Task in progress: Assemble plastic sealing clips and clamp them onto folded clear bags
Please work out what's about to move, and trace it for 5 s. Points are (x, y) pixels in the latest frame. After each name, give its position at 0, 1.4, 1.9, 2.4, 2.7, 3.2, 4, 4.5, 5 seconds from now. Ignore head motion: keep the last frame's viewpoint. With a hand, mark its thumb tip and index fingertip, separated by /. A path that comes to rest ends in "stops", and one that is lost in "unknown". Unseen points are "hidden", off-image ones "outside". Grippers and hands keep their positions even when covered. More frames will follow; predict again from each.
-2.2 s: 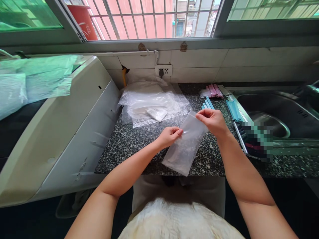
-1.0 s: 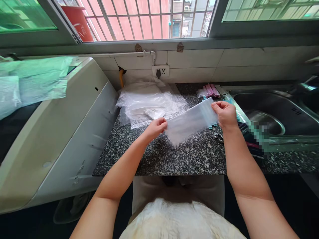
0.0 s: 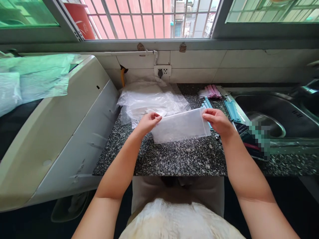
clear plastic bag: (180, 126) (177, 115) (177, 119) (179, 117) (174, 138) (170, 147) (166, 145) stops
left hand: (162, 117)/(160, 118) (156, 113)/(155, 117) (153, 111)/(153, 117) (153, 110)/(153, 108) (176, 118)/(174, 120) (184, 120)/(177, 125) (171, 118)/(167, 123) (169, 120)/(167, 121) (168, 121)/(167, 121)
right hand: (202, 116)/(203, 117) (198, 112)/(200, 109) (201, 109)/(202, 111) (204, 108)/(205, 109) (191, 118)/(193, 119) (184, 124)/(186, 123) (184, 122)/(187, 127) (183, 122)/(186, 127) (207, 119)/(210, 118)

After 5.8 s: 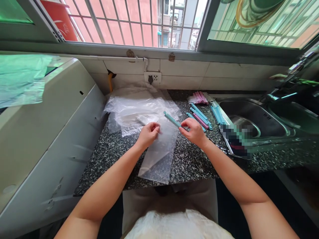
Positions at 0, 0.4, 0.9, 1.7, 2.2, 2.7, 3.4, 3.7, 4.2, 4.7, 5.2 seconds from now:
clear plastic bag: (159, 152) (158, 155) (157, 155) (158, 154) (158, 154) (157, 155) (157, 159) stops
teal sealing clip: (174, 121) (168, 128) (168, 130) (168, 129) (168, 130) (168, 131) (169, 134) stops
left hand: (161, 128)/(160, 128) (162, 129)/(161, 130) (160, 131)/(160, 124) (159, 128)/(158, 124) (159, 129)/(161, 126) (160, 123)/(160, 131) (163, 123)/(160, 133) (163, 124)/(160, 135) (163, 124)/(161, 133) stops
right hand: (180, 127)/(181, 128) (175, 132)/(175, 132) (174, 133)/(175, 133) (176, 132)/(177, 132) (175, 133)/(176, 133) (175, 134)/(174, 134) (171, 137)/(175, 137) (172, 138)/(176, 139) stops

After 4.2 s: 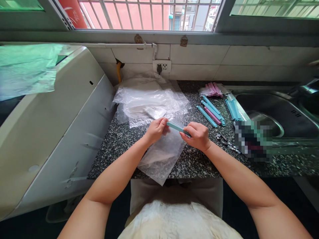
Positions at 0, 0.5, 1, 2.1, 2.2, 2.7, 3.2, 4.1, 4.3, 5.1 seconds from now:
clear plastic bag: (161, 153) (163, 154) (163, 154) (163, 154) (163, 154) (163, 154) (164, 152) (161, 144) (160, 143) (158, 140)
teal sealing clip: (178, 128) (178, 128) (178, 128) (177, 128) (178, 128) (178, 127) (180, 125) (185, 122) (188, 122) (188, 117)
left hand: (170, 117)/(168, 126) (169, 116)/(168, 124) (169, 116)/(168, 124) (169, 116)/(168, 125) (169, 116)/(168, 125) (168, 114)/(165, 126) (167, 113)/(165, 124) (157, 107)/(158, 118) (155, 105)/(157, 116) (149, 104)/(152, 112)
right hand: (180, 131)/(185, 133) (181, 131)/(185, 133) (181, 131)/(185, 133) (181, 132)/(185, 133) (181, 132)/(184, 133) (181, 132)/(183, 131) (185, 131)/(186, 129) (193, 126)/(195, 124) (196, 125)/(198, 123) (203, 121)/(203, 119)

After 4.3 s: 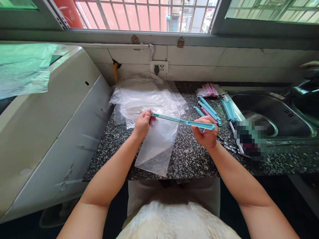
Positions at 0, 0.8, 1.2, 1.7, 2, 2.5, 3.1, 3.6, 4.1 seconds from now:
clear plastic bag: (158, 144) (155, 141) (156, 141) (157, 141) (158, 142) (159, 142) (159, 143) (165, 144) (165, 148)
teal sealing clip: (185, 122) (184, 118) (185, 116) (189, 119) (189, 122) (189, 124) (192, 123) (189, 123) (186, 125)
left hand: (152, 106)/(154, 117) (145, 105)/(149, 113) (146, 104)/(149, 113) (150, 105)/(151, 116) (152, 106)/(153, 118) (153, 107)/(154, 117) (157, 110)/(157, 119) (167, 121)/(160, 115) (166, 125)/(165, 123)
right hand: (192, 125)/(195, 124) (199, 121)/(199, 119) (200, 121)/(199, 119) (192, 122)/(194, 117) (186, 124)/(188, 119) (185, 126)/(187, 123) (187, 123)/(189, 122) (186, 124)/(187, 123) (183, 125)/(184, 126)

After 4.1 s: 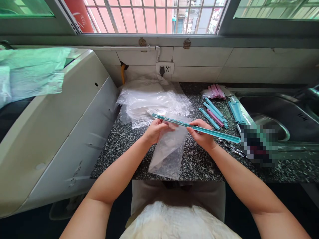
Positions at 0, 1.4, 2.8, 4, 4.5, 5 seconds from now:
left hand: (171, 126)/(170, 124) (169, 118)/(169, 119) (168, 119)/(167, 120) (171, 121)/(170, 124) stops

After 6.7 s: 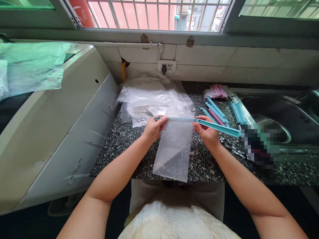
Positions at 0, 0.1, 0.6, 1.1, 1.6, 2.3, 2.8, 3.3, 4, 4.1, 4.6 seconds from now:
teal sealing clip: (196, 120) (194, 119) (195, 123) (200, 125) (201, 127) (200, 127) (198, 128) (193, 121) (180, 121) (178, 122) (176, 123)
left hand: (170, 118)/(165, 118) (168, 116)/(164, 118) (171, 118)/(167, 120) (175, 122)/(171, 125) (174, 120)/(171, 123) (175, 122)/(171, 124) (174, 121)/(170, 123) (167, 116)/(163, 118) (169, 115)/(165, 121) (169, 116)/(166, 121) (172, 119)/(168, 122)

